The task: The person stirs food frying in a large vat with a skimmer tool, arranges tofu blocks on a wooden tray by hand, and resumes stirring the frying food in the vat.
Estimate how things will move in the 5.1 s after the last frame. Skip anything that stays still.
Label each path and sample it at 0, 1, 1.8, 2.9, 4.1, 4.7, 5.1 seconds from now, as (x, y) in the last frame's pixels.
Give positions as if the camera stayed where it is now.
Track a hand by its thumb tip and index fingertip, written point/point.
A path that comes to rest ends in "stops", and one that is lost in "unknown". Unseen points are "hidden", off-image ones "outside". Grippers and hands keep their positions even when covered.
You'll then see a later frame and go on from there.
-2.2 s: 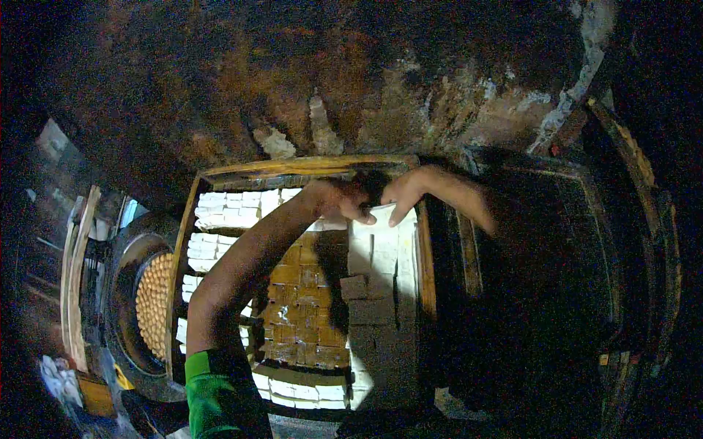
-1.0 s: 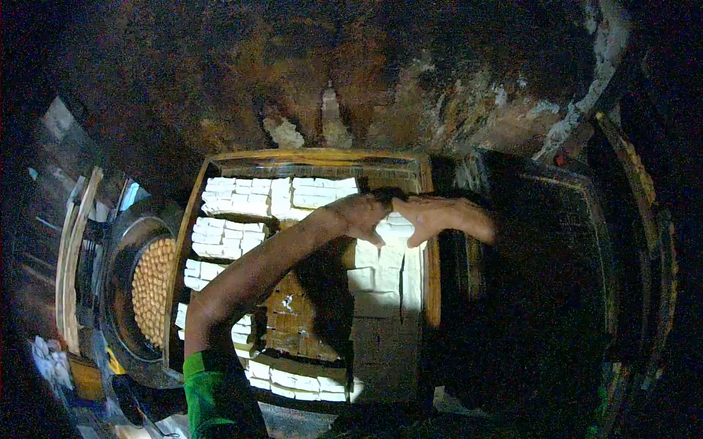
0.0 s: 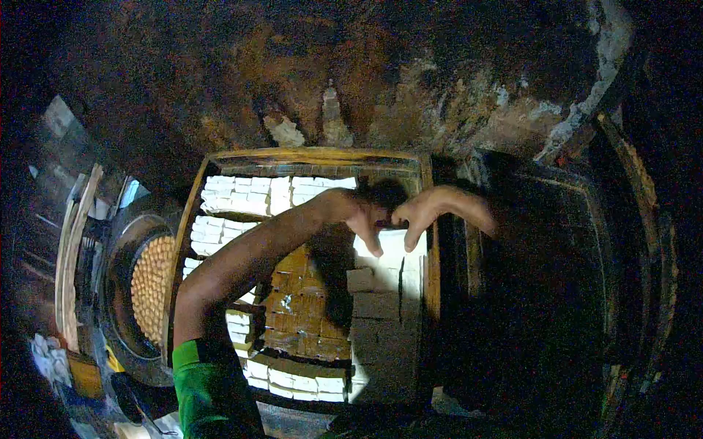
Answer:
bunch of white tofu blocks: (390, 241) (387, 250) (391, 262) (301, 263) (287, 267) stops
left hand: (377, 257)/(380, 228) (383, 270)/(398, 236) (390, 276)/(389, 235) (306, 283)/(306, 239) (277, 282)/(282, 241) (278, 285)/(283, 246) (285, 278)/(283, 239)
right hand: (413, 250)/(403, 225) (405, 264)/(402, 232) (410, 281)/(406, 237) (319, 281)/(317, 230) (303, 288)/(294, 236) (321, 285)/(315, 235) (315, 283)/(317, 236)

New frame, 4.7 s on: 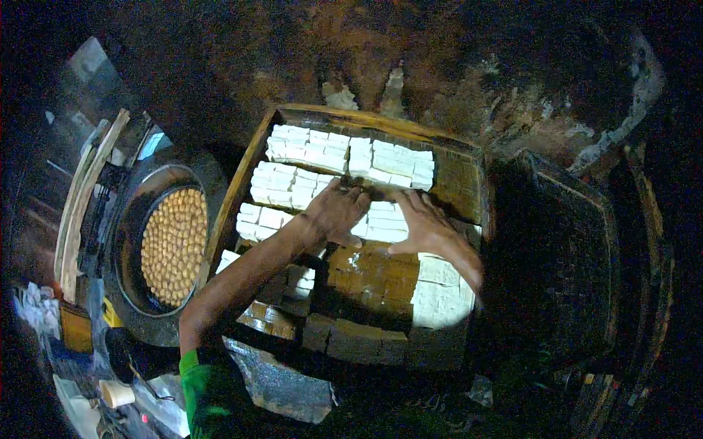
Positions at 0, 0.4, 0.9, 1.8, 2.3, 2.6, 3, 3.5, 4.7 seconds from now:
bunch of white tofu blocks: (445, 272) (445, 272) (445, 272) (445, 272) (451, 253) (450, 252) (457, 252) (455, 261) (457, 273)
left hand: (351, 240)/(363, 202) (362, 234)/(365, 195) (395, 223)/(409, 195) (446, 227)/(449, 214) (454, 235)/(457, 221) (443, 235)/(446, 218) (453, 236)/(451, 217) (444, 259)/(447, 236) (461, 283)/(455, 258)
right hand: (397, 245)/(399, 195) (389, 243)/(398, 198) (447, 218)/(447, 202) (471, 230)/(465, 222) (480, 237)/(469, 230) (477, 241)/(457, 224) (483, 244)/(464, 226) (475, 257)/(461, 243) (481, 280)/(466, 261)

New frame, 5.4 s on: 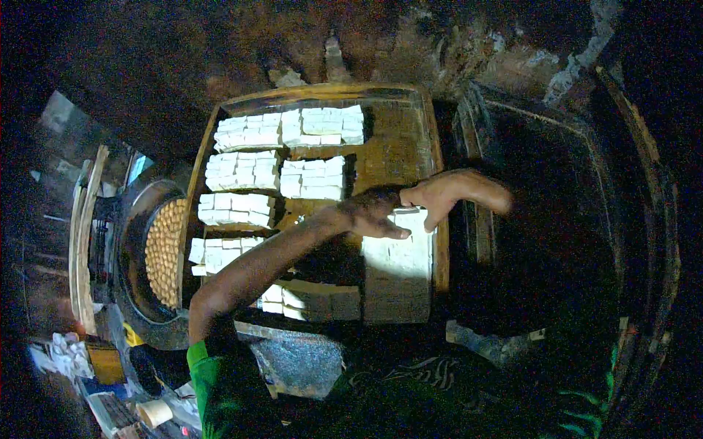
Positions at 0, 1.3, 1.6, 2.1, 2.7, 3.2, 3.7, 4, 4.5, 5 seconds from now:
bunch of white tofu blocks: (403, 226) (406, 249) (405, 251) (408, 259) (402, 265) (394, 223) (393, 220) (386, 220) (377, 218) (373, 219)
left hand: (409, 238)/(418, 204) (416, 267)/(416, 227) (412, 267)/(411, 230) (408, 276)/(408, 231) (397, 278)/(394, 235) (390, 236)/(383, 192) (391, 242)/(386, 197) (375, 241)/(369, 190) (359, 230)/(360, 195) (354, 216)/(356, 198)
right hand: (432, 232)/(410, 206) (436, 259)/(416, 231) (434, 261)/(411, 233) (432, 273)/(416, 235) (423, 279)/(410, 243) (414, 239)/(403, 190) (405, 241)/(405, 193) (402, 248)/(399, 189) (389, 239)/(382, 196) (382, 234)/(377, 201)

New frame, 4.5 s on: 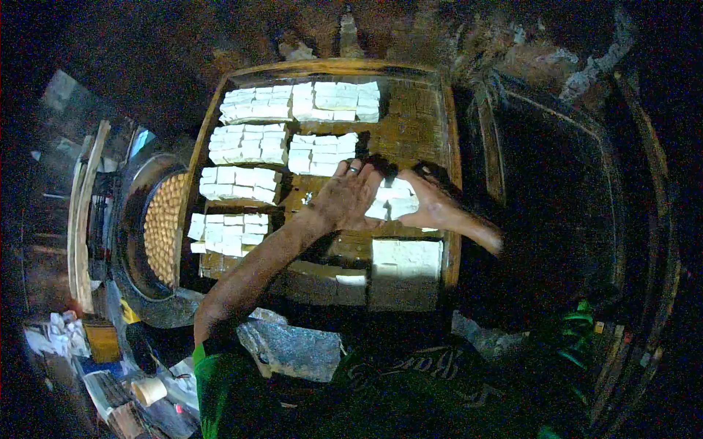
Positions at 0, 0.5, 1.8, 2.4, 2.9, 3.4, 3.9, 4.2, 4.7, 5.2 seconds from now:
bunch of white tofu blocks: (390, 200) (387, 200) (401, 196) (403, 197) (407, 200) (411, 204) (411, 200) (412, 201) (398, 198) (398, 198)
left hand: (369, 211)/(373, 174) (366, 197)/(369, 178) (407, 235)/(420, 211) (410, 235)/(413, 218) (406, 219)/(412, 182) (410, 221)/(413, 183) (408, 226)/(415, 176) (419, 229)/(416, 169) (381, 248)/(392, 232) (388, 251)/(402, 235)
right hand: (401, 222)/(397, 177) (395, 217)/(392, 182) (433, 239)/(431, 223) (445, 214)/(440, 213) (438, 234)/(432, 224) (430, 226)/(431, 175) (421, 225)/(431, 180) (422, 228)/(429, 178) (429, 245)/(425, 224) (425, 260)/(417, 241)

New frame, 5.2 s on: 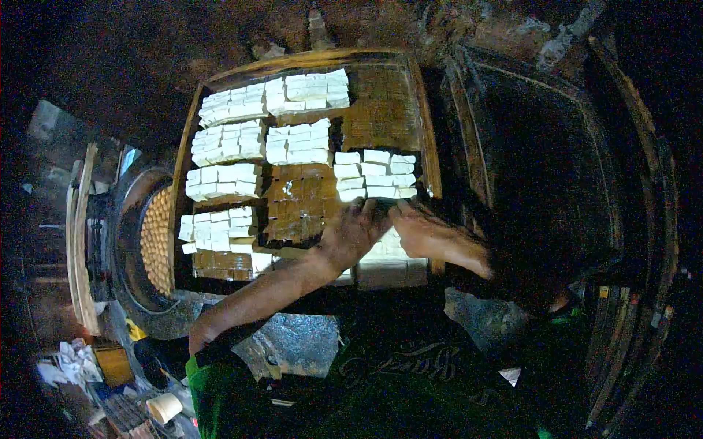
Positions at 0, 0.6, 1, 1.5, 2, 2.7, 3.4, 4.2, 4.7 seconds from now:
bunch of white tofu blocks: (392, 254) (391, 254) (391, 255) (393, 262) (394, 262) (396, 275) (397, 279) (396, 286) (397, 285)
left hand: (370, 227)/(382, 210) (375, 230)/(385, 216) (381, 240)/(384, 217) (374, 263)/(386, 235) (376, 265)/(382, 240) (371, 286)/(383, 255) (376, 288)/(382, 265) (372, 288)/(387, 267) (376, 290)/(384, 284)
right hand: (409, 232)/(399, 215) (415, 229)/(405, 218) (413, 238)/(393, 219) (418, 256)/(407, 240) (417, 261)/(401, 243) (416, 279)/(394, 261) (413, 288)/(402, 273) (413, 290)/(405, 271) (421, 281)/(415, 272)

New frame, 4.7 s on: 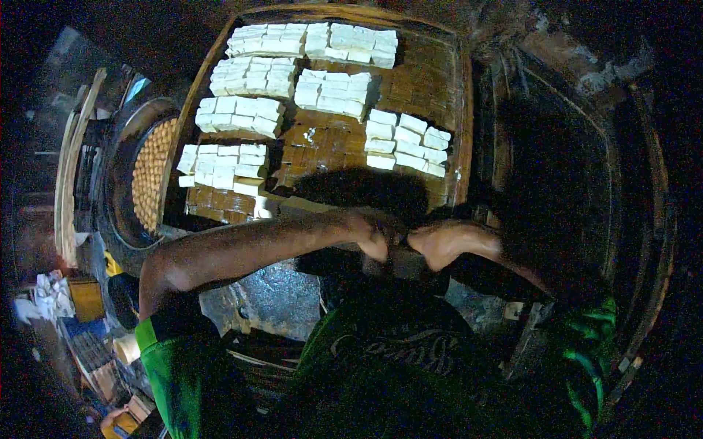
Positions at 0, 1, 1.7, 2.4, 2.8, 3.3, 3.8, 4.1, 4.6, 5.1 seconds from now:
bunch of white tofu blocks: (402, 261) (343, 153) (299, 155) (323, 158) (318, 158) (306, 158) (302, 156) (313, 153) stops
left hand: (384, 262)/(392, 257) (310, 161)/(330, 128) (277, 150)/(295, 127) (312, 168)/(327, 130) (302, 172)/(310, 131) (288, 165)/(302, 134) (291, 174)/(298, 130) (306, 162)/(315, 133) (359, 150)/(378, 132) (357, 137)/(378, 128)
right hand: (429, 262)/(423, 251) (367, 174)/(342, 131) (314, 169)/(317, 135) (343, 180)/(346, 146) (336, 179)/(338, 129) (329, 183)/(321, 133) (323, 184)/(316, 125) (378, 97)/(386, 34) (383, 177)/(388, 158) (376, 169)/(367, 157)

